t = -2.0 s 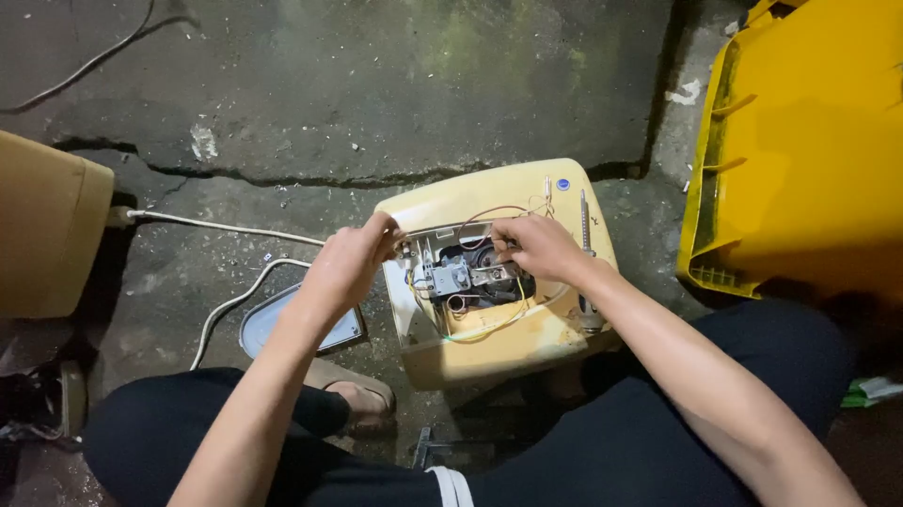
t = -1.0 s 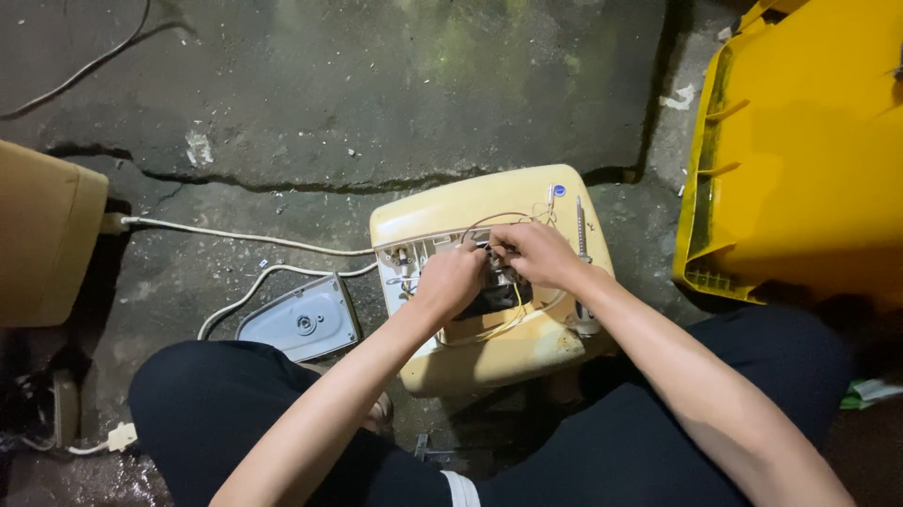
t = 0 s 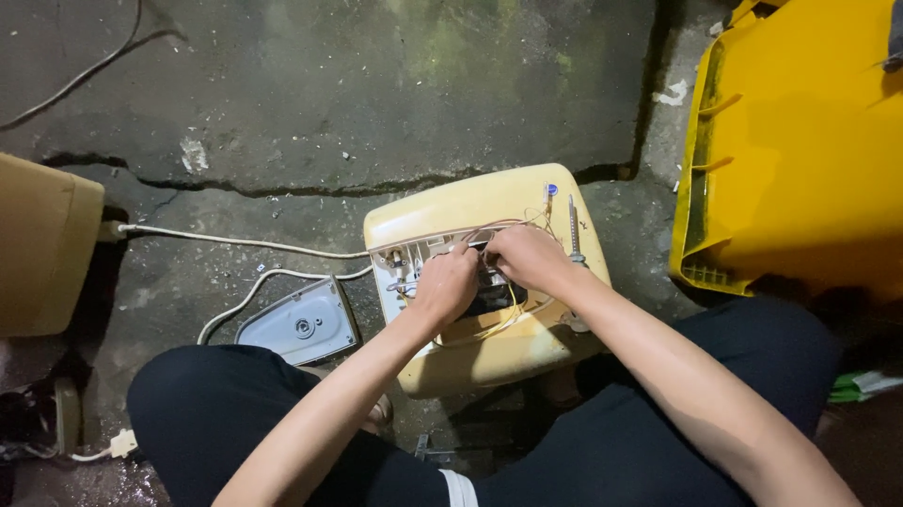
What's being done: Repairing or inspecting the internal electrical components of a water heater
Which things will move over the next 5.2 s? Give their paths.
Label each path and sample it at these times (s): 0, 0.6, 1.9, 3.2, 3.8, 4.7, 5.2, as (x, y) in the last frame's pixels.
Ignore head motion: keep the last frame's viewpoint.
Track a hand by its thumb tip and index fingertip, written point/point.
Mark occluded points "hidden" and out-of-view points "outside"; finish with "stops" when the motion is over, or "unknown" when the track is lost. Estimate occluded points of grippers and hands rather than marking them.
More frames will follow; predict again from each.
small metal wrench: (402, 286) (397, 283) (387, 303) (384, 252) hidden hidden hidden
left hand: (467, 266)/(467, 265) (473, 266)/(471, 266) (471, 290)/(471, 277) (386, 262)/(365, 269) (490, 263)/(482, 283) (499, 270)/(492, 282) (498, 271)/(499, 239)

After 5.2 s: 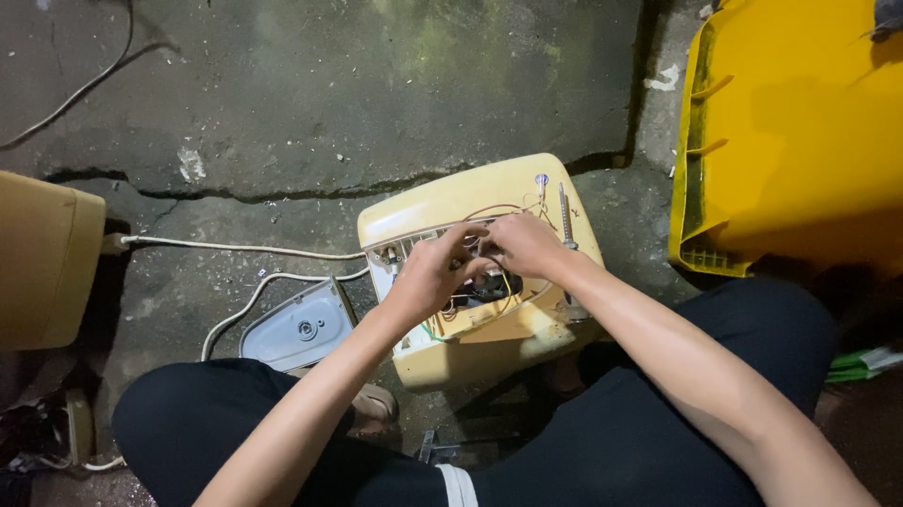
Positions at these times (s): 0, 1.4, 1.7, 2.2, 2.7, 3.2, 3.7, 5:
left hand: (492, 265)/(491, 232) (479, 252)/(489, 242) (490, 257)/(493, 239) (480, 243)/(483, 230) (478, 249)/(485, 238) (485, 256)/(492, 247) (485, 252)/(487, 233) (486, 265)/(490, 249)

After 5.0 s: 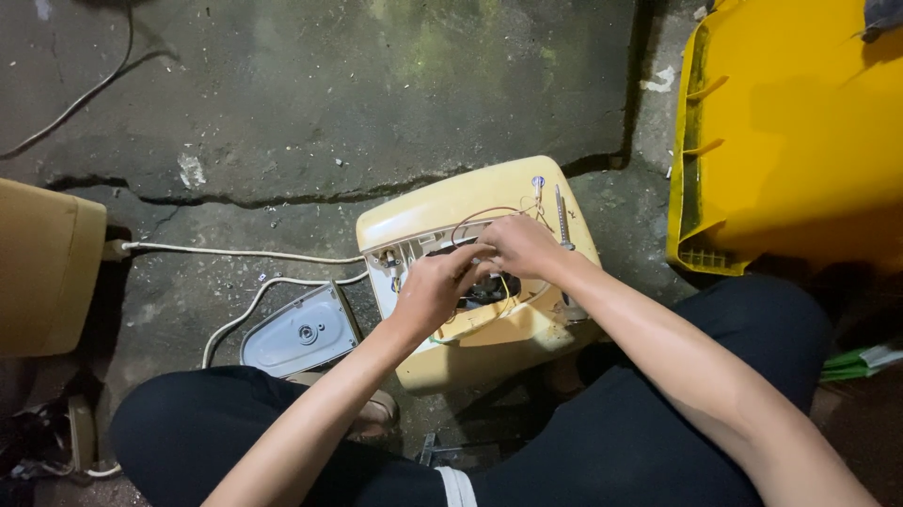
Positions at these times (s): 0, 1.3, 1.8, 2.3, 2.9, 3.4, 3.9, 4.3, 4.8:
left hand: (487, 267)/(490, 251) (477, 256)/(482, 244) (473, 252)/(478, 241) (491, 270)/(491, 246) (470, 242)/(473, 225) (466, 245)/(469, 218) (482, 254)/(489, 236) (481, 259)/(488, 214) (473, 254)/(482, 241)

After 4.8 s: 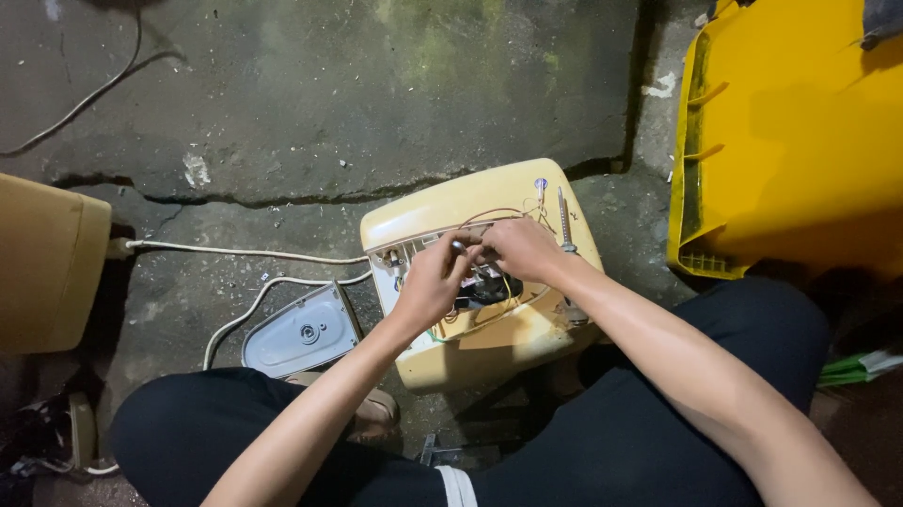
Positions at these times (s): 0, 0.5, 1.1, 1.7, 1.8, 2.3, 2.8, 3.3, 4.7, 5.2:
small metal wrench: (459, 246) (464, 245) (393, 292) (393, 291) (392, 292) (396, 294) (398, 301) (411, 253) (455, 232) (456, 231)
left hand: (473, 254)/(482, 242) (461, 254)/(469, 241) (458, 291)/(458, 277) (460, 290)/(459, 284) (461, 293)/(458, 288) (464, 293)/(465, 277) (467, 287)/(463, 276) (440, 232)/(430, 236) (464, 285)/(452, 274) (466, 283)/(453, 278)

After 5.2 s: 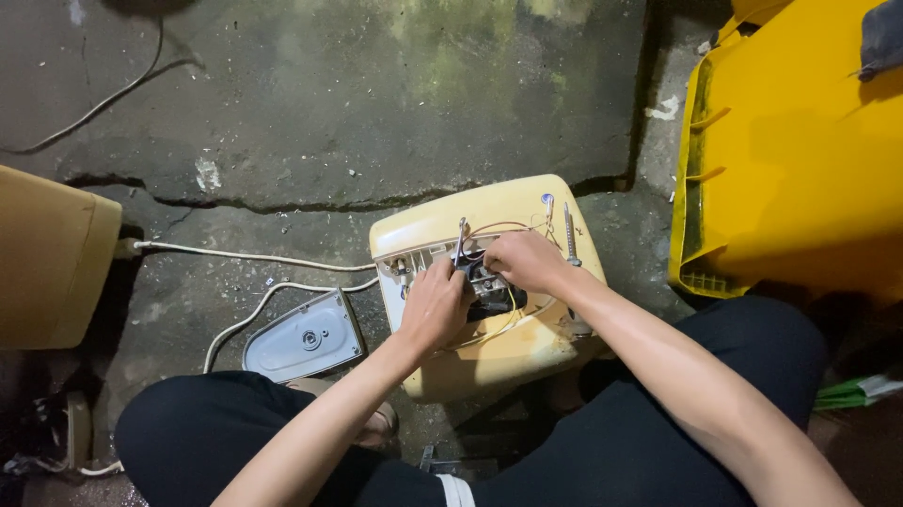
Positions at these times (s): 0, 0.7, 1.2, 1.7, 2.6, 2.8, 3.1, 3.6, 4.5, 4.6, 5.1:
small metal wrench: (461, 241) (461, 241) (451, 245) (435, 272) (464, 273) (471, 263) (472, 249) (480, 258) (483, 259) (476, 256) (472, 260)
left hand: (470, 293)/(457, 287) (471, 296)/(458, 286) (444, 269)/(449, 256) (457, 280)/(460, 272) (475, 284)/(474, 276) (480, 273)/(473, 271) (481, 261)/(470, 262) (486, 268)/(477, 264) (490, 264)/(489, 269) (487, 263)/(486, 264) (482, 263)/(475, 269)

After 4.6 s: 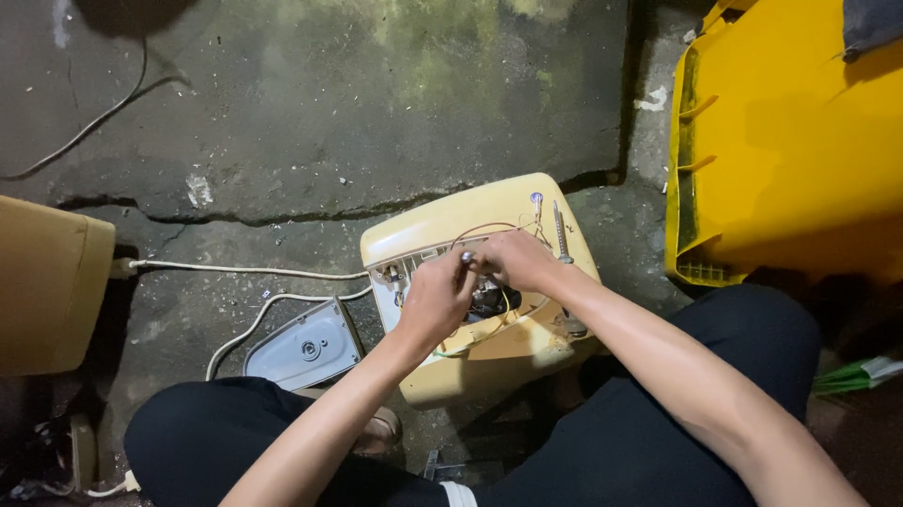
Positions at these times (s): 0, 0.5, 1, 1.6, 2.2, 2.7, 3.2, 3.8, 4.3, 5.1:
small metal wrench: (467, 259) (463, 263) (478, 268) (487, 294) (466, 261) (483, 272) (477, 281) (470, 259) (466, 260) (461, 261)
left hand: (477, 266)/(477, 267) (474, 266)/(467, 273) (484, 277)/(484, 273) (478, 299)/(476, 299) (471, 271)/(467, 274) (481, 279)/(478, 280) (476, 284)/(490, 281) (475, 271)/(469, 273) (480, 283)/(484, 283) (466, 278)/(464, 279)

